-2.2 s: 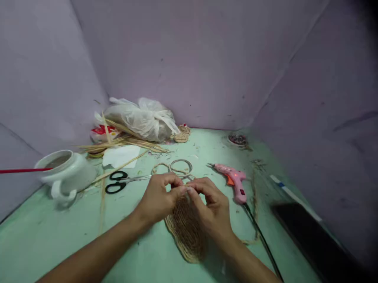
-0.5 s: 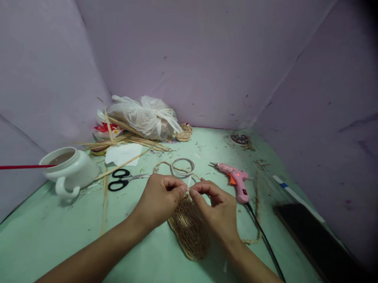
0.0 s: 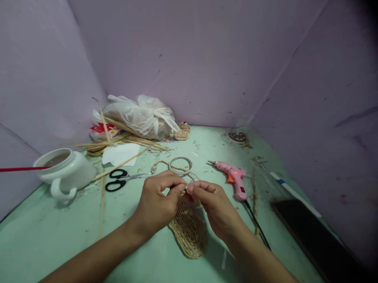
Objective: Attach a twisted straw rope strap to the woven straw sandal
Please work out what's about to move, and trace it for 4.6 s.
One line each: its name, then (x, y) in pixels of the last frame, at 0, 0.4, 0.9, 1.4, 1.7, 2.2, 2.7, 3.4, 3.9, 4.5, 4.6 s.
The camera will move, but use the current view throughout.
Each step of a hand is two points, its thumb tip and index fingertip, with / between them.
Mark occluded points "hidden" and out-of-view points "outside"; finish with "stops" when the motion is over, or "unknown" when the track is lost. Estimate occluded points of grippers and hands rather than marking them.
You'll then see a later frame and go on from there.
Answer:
short twisted straw rope: (185, 191) (190, 183) (188, 191) (186, 191) (185, 194) (185, 190) (183, 192) (182, 190) (185, 190) (184, 186) (183, 186)
left hand: (184, 185)/(189, 193) (184, 177)/(181, 189) (189, 189)/(190, 197) (181, 188)/(183, 197) (183, 187)/(193, 184) (186, 187)/(185, 193) (186, 192)/(183, 191) (183, 186)/(180, 190) (186, 188)/(185, 190) (186, 193)/(189, 199) (187, 195)/(189, 203)
right hand: (187, 190)/(188, 192) (192, 184)/(189, 186) (192, 186)/(187, 187) (191, 188)/(192, 197) (190, 196)/(192, 204) (191, 190)/(189, 194) (188, 192)/(187, 199) (187, 192)/(185, 188) (187, 190)/(186, 194) (186, 194)/(187, 199) (185, 195)/(188, 201)

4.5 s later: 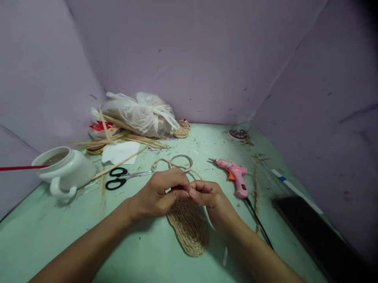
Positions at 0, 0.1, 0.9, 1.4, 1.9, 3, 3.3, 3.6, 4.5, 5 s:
short twisted straw rope: (184, 184) (184, 184) (182, 179) (185, 184) (189, 185) (193, 194) (192, 196) (191, 200) hidden hidden
left hand: (187, 191)/(189, 197) (188, 193)/(189, 201) (178, 166)/(180, 174) (183, 179)/(182, 181) (189, 178)/(188, 182) (197, 186)/(191, 188) (193, 187)/(192, 194) (191, 191)/(196, 201) stops
right hand: (186, 192)/(188, 197) (186, 193)/(189, 199) (188, 183)/(188, 185) (189, 183)/(184, 183) (192, 181)/(190, 179) (197, 186)/(195, 193) (197, 189)/(196, 196) (195, 193)/(189, 201) stops

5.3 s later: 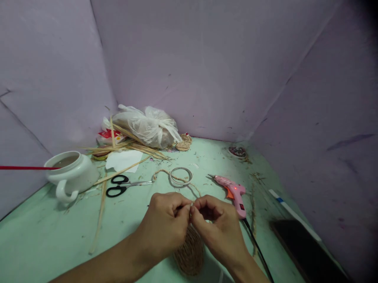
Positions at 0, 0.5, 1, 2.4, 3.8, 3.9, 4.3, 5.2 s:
short twisted straw rope: hidden (191, 210) (188, 210) (191, 210) (189, 211) (188, 213) (185, 213) (184, 220)
left hand: (188, 207)/(193, 219) (188, 205)/(195, 216) (186, 202)/(193, 212) (190, 204)/(195, 217) (195, 201)/(193, 209) (195, 204)/(191, 211) (186, 201)/(187, 204) (188, 218)/(184, 222)
right hand: (192, 208)/(190, 214) (193, 205)/(191, 214) (192, 206)/(188, 212) (192, 206)/(191, 213) (200, 203)/(197, 207) (201, 203)/(197, 205) (201, 207)/(198, 213) (202, 202)/(197, 204)

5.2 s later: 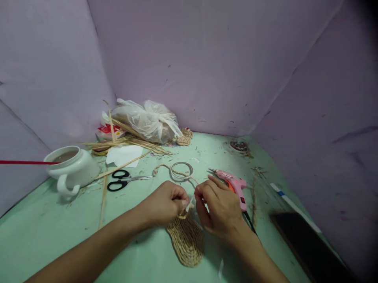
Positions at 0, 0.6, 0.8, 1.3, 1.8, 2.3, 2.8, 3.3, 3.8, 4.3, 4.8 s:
short twisted straw rope: (185, 212) (182, 194) (181, 197) (191, 188) (189, 198) (189, 200) (191, 201) (191, 190) (188, 198) (185, 198) (192, 192)
left hand: (189, 211)/(185, 215) (188, 185)/(183, 190) (188, 187)/(185, 190) (183, 180)/(182, 177) (191, 194)/(189, 200) (184, 195)/(185, 203) (182, 199)/(186, 205) (180, 174)/(174, 192) (188, 195)/(185, 205) (185, 188)/(173, 204) (165, 171)/(160, 179)
right hand: (203, 195)/(198, 198) (202, 185)/(203, 181) (180, 202)/(185, 192) (189, 192)/(189, 194) (195, 197)/(192, 197) (192, 194)/(190, 201) (194, 204)/(195, 210) (193, 190)/(193, 198) (188, 197)/(190, 208) (188, 192)/(190, 205) (190, 191)/(191, 198)

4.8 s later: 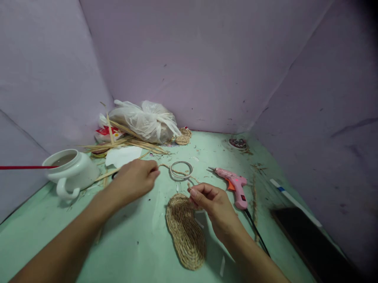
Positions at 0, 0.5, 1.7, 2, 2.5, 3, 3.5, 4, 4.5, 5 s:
short twisted straw rope: (191, 191) (191, 194) (178, 197) (177, 199) (178, 198) (181, 200) (181, 197) (182, 194) (182, 194) (184, 191)
black-handled scissors: (115, 175) (124, 179) (116, 175) (116, 175) (116, 175) (116, 175) (122, 177) (132, 183) (146, 195) (131, 168)
narrow flat straw strip: (112, 173) (126, 162) (118, 172) stops
left hand: (163, 171)/(159, 179) (121, 185)/(129, 183) (180, 198)/(172, 208) (174, 200)/(173, 210) (173, 194)/(173, 201) (141, 166)/(143, 172) (123, 177)/(126, 178) (137, 175)/(139, 175) (142, 205)/(143, 197) (134, 175)/(135, 162)
right hand: (188, 190)/(190, 196) (185, 196)/(192, 200) (180, 209)/(179, 209) (181, 202)/(174, 209) (184, 200)/(181, 203) (179, 204)/(179, 214) (179, 201)/(179, 211) (179, 200)/(179, 208) (180, 199)/(178, 205) (184, 192)/(179, 195)

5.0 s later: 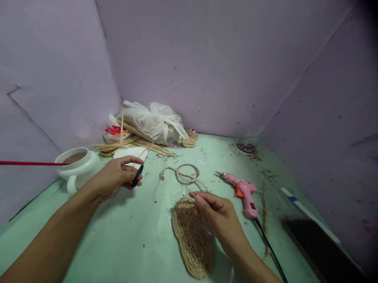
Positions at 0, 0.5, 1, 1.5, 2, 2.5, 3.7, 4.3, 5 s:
short twisted straw rope: (193, 195) (198, 190) (191, 201) (191, 203) (189, 203) (187, 200) (188, 211) (186, 211) (190, 211)
black-handled scissors: (140, 169) (168, 195) (180, 214) (179, 217) (175, 198) (146, 172) (135, 169) stops
left hand: (143, 175)/(143, 163) (172, 206)/(174, 199) (172, 229)/(184, 219) (169, 234)/(176, 237) (168, 212)/(172, 217) (147, 181)/(146, 178) (175, 203)/(174, 211) (172, 211)/(172, 213) (180, 216)/(183, 216)
right hand: (193, 196)/(188, 199) (198, 192)/(193, 193) (191, 203)/(187, 206) (191, 207)/(188, 215) (192, 203)/(188, 208) (189, 202)/(186, 203) (206, 223)/(202, 214) (201, 211)/(199, 213) (202, 211)/(199, 213)

